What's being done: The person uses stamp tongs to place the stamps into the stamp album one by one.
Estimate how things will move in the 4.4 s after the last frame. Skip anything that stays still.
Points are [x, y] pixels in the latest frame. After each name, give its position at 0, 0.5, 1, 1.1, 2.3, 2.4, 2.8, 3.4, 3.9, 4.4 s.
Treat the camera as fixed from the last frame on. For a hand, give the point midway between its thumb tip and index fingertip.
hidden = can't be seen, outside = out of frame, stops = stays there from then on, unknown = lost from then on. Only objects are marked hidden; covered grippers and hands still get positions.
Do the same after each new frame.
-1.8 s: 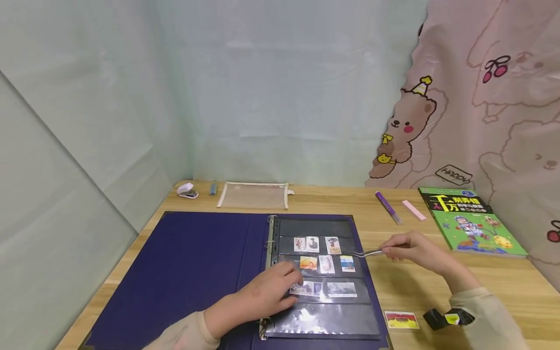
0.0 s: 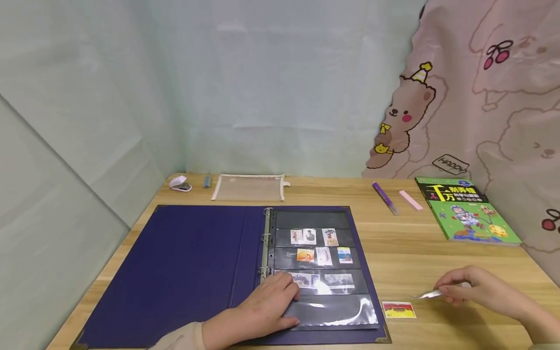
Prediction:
metal stamp tongs: [433, 294] [439, 299] [435, 303] [434, 303] [424, 299] [423, 298] [426, 292] [425, 278] [408, 263] [378, 260]
red and yellow stamp: [399, 310] [399, 310] [399, 310] [399, 310] [396, 308] [397, 308] [399, 303] [396, 290] [381, 273] [352, 273]
right hand: [434, 292] [442, 298] [439, 300] [437, 300] [423, 299] [422, 299] [425, 292] [426, 277] [410, 261] [378, 258]

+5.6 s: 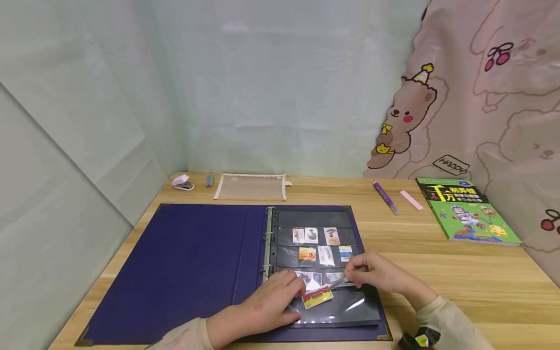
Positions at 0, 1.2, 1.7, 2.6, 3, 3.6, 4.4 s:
metal stamp tongs: [344, 283] [349, 279] [347, 283] [351, 272] [357, 260] [389, 242] [417, 236]
right hand: [340, 279] [347, 275] [343, 278] [351, 269] [359, 261] [388, 246] [418, 243]

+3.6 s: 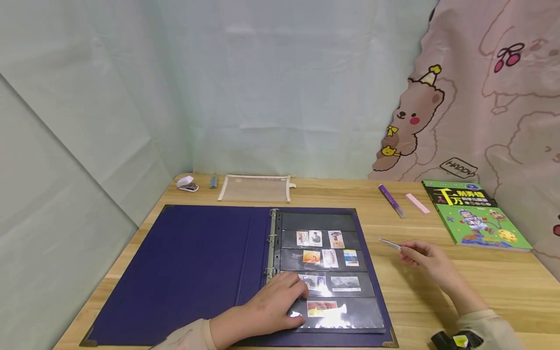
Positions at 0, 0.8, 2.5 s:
metal stamp tongs: [395, 246] [423, 240] [427, 245]
right hand: [393, 249] [425, 247] [427, 250]

